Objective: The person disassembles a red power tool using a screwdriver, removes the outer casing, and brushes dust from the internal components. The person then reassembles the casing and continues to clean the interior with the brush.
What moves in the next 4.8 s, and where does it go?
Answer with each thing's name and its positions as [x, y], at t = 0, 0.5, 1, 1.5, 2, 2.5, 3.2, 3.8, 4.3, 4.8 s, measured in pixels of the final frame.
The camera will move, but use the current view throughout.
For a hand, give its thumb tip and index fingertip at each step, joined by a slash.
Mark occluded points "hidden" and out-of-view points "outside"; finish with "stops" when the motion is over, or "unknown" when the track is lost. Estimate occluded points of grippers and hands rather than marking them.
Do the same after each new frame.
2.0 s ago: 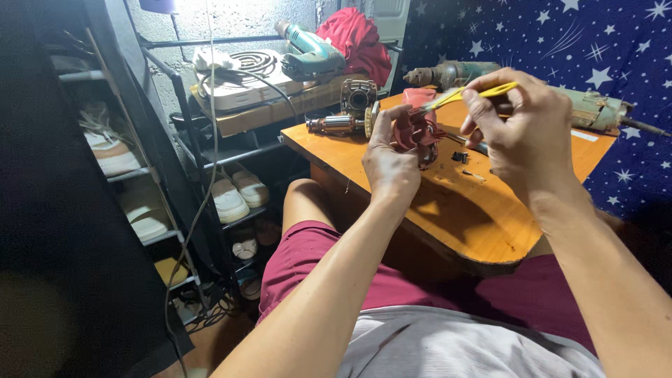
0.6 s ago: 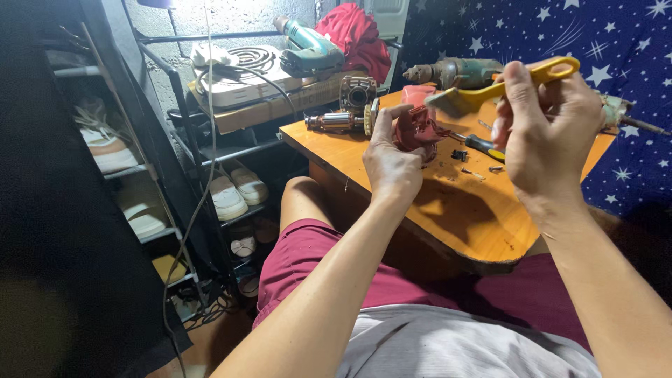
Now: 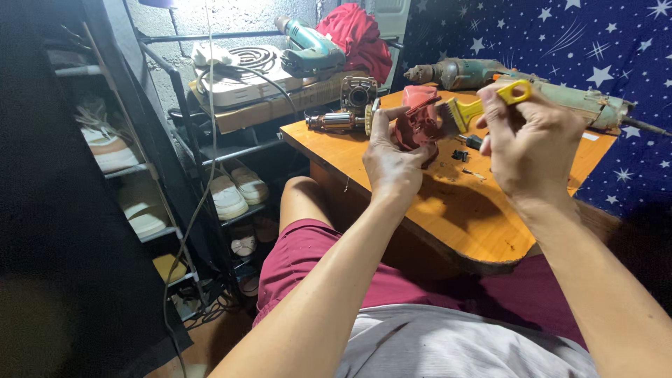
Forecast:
yellow paintbrush: [478, 107] [507, 98] [502, 90] [463, 114] [473, 108] [473, 110] [475, 118] [515, 95] [518, 81] [521, 84]
red plastic casing cover: [417, 127] [414, 124] [414, 123] [414, 123] [416, 123] [416, 124] [417, 121] [425, 121] [430, 114] [432, 113]
left hand: [432, 147]/[407, 114] [431, 140]/[401, 114] [426, 146]/[407, 105] [409, 154]/[416, 104] [415, 151]/[418, 104] [420, 151]/[417, 107] [426, 145]/[411, 103] [414, 106]/[421, 124] [425, 125]/[428, 132] [420, 124]/[426, 138]
right hand: [487, 82]/[480, 100] [528, 76]/[509, 91] [522, 70]/[506, 81] [473, 104]/[462, 103] [483, 95]/[470, 107] [481, 92]/[468, 107] [500, 86]/[477, 107] [545, 78]/[527, 90] [547, 59]/[524, 72] [537, 64]/[515, 79]

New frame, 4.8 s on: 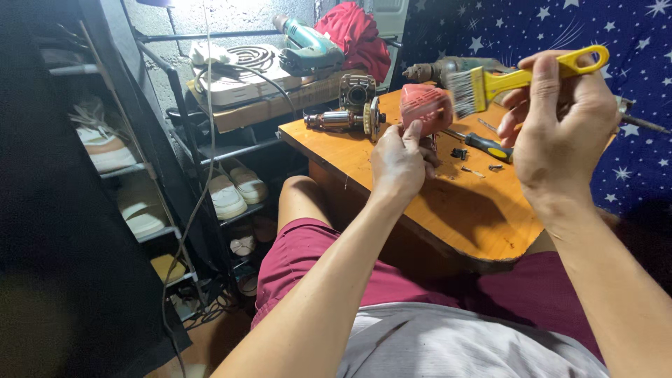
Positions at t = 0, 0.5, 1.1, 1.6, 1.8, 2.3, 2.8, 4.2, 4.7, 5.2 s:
yellow paintbrush: [517, 79] [494, 101] [476, 109] [476, 113] [483, 110] [452, 128] [452, 131] [469, 123] [462, 129] [478, 121]
red plastic casing cover: [428, 109] [422, 117] [412, 121] [415, 126] [420, 127] [417, 124] [414, 126] [409, 124] [403, 121] [405, 120]
left hand: [417, 120]/[422, 135] [416, 114]/[429, 140] [413, 123]/[418, 140] [410, 118]/[419, 146] [404, 115]/[418, 141] [403, 117]/[418, 138] [403, 115]/[412, 138] [385, 113]/[414, 125] [390, 116]/[404, 126] [396, 113]/[411, 126]
right hand: [533, 58]/[511, 74] [521, 82]/[499, 96] [503, 90]/[485, 97] [504, 97]/[486, 102] [501, 100]/[486, 104] [467, 131]/[448, 128] [473, 137]/[450, 130] [470, 123]/[470, 124] [477, 122]/[464, 129] [488, 116]/[478, 123]

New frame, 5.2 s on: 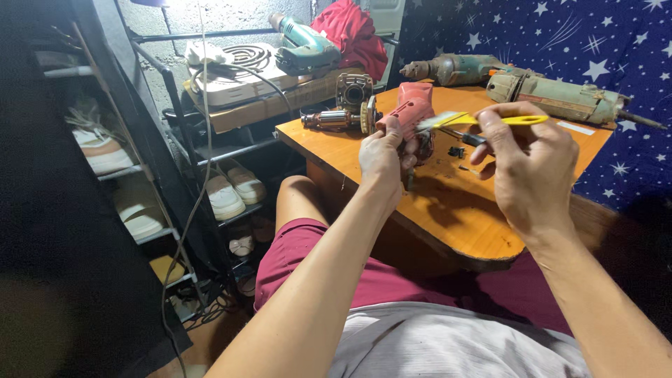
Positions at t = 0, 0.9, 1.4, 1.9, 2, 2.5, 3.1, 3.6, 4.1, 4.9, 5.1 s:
yellow paintbrush: [475, 121] [480, 117] [466, 121] [464, 125] [468, 123] [460, 127] [468, 124] [461, 129] [471, 122] [504, 118] [476, 129]
left hand: [393, 113]/[408, 126] [390, 112]/[407, 125] [393, 112]/[405, 130] [395, 113]/[405, 132] [397, 112]/[408, 133] [396, 116]/[406, 129] [395, 116]/[408, 131] [397, 116]/[408, 131] [391, 116]/[406, 126] [387, 118]/[405, 118] [406, 134]/[413, 115]
right hand: [485, 116]/[475, 122] [480, 113]/[479, 113] [473, 119]/[470, 122] [477, 118]/[470, 124] [477, 118]/[471, 123] [469, 123]/[467, 127] [478, 120]/[469, 122] [470, 127]/[461, 130] [477, 120]/[473, 121] [513, 118]/[500, 109] [493, 123]/[476, 119]

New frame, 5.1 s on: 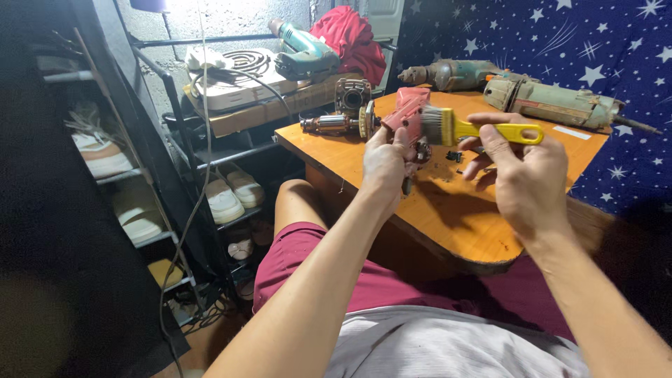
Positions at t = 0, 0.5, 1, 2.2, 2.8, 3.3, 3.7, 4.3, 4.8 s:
yellow paintbrush: [476, 130] [507, 119] [506, 117] [519, 98] [476, 111] [473, 108] [497, 102] [474, 116] [470, 107]
red plastic casing cover: [406, 119] [418, 116] [414, 115] [413, 126] [417, 130] stops
left hand: [406, 135]/[413, 116] [415, 137]/[418, 115] [411, 129]/[416, 115] [424, 144]/[401, 102] [427, 155]/[414, 110] [429, 156]/[415, 110] [431, 157]/[412, 112] [429, 160]/[418, 113] [426, 159]/[418, 112]
right hand: [492, 125]/[476, 120] [518, 109]/[500, 106] [526, 104]/[497, 106] [538, 84]/[510, 93] [485, 93]/[471, 105] [480, 94]/[465, 105] [501, 92]/[491, 96] [468, 105]/[472, 113] [462, 96]/[480, 102]

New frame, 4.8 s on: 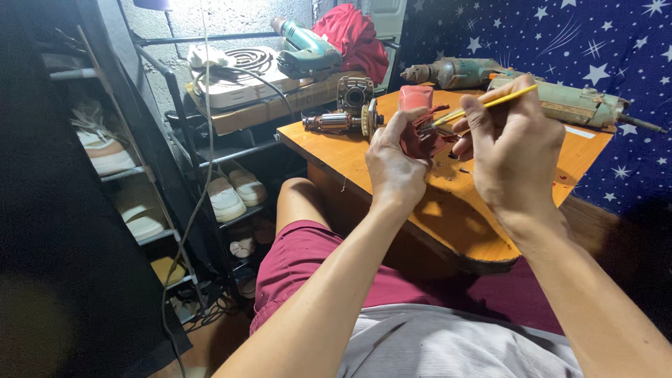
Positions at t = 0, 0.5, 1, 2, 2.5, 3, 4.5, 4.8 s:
yellow paintbrush: [472, 109] [471, 112] [483, 115] [471, 133] [475, 125] [484, 120] [504, 130] [480, 129]
right hand: [464, 99]/[483, 104] [463, 103]/[476, 110] [471, 108]/[482, 108] [467, 120]/[475, 129] [472, 112]/[479, 122] [485, 105]/[491, 113] [499, 115]/[504, 128] [483, 111]/[486, 124]

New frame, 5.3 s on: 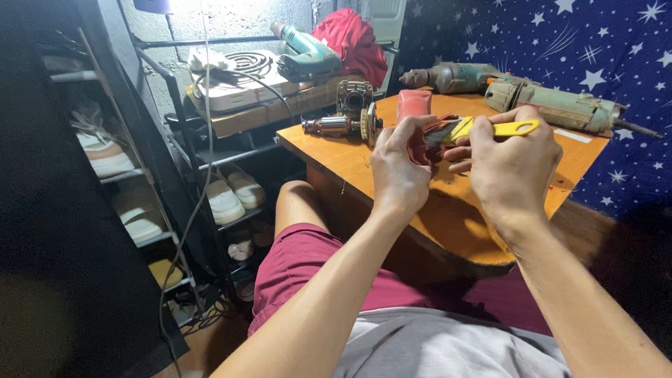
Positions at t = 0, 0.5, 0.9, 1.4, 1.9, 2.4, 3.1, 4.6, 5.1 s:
yellow paintbrush: [479, 129] [492, 123] [503, 115] [492, 110] [479, 118] [499, 124] [506, 106] [445, 92] [457, 89]
red plastic casing cover: [426, 142] [424, 140] [425, 138] [425, 140] [423, 143] [425, 139] [405, 113] [400, 110] [407, 110]
left hand: [422, 160]/[432, 117] [441, 156]/[416, 129] [440, 158]/[416, 124] [435, 163]/[419, 124] [431, 162]/[424, 120] [437, 161]/[417, 125] [412, 136]/[399, 91] [414, 130]/[398, 90] [416, 134]/[400, 96]
right hand: [480, 111]/[485, 119] [489, 113]/[492, 120] [505, 106]/[500, 113] [493, 104]/[485, 102] [477, 109]/[473, 118] [504, 114]/[493, 121] [513, 101]/[502, 99] [457, 79]/[450, 96] [455, 77]/[454, 83]

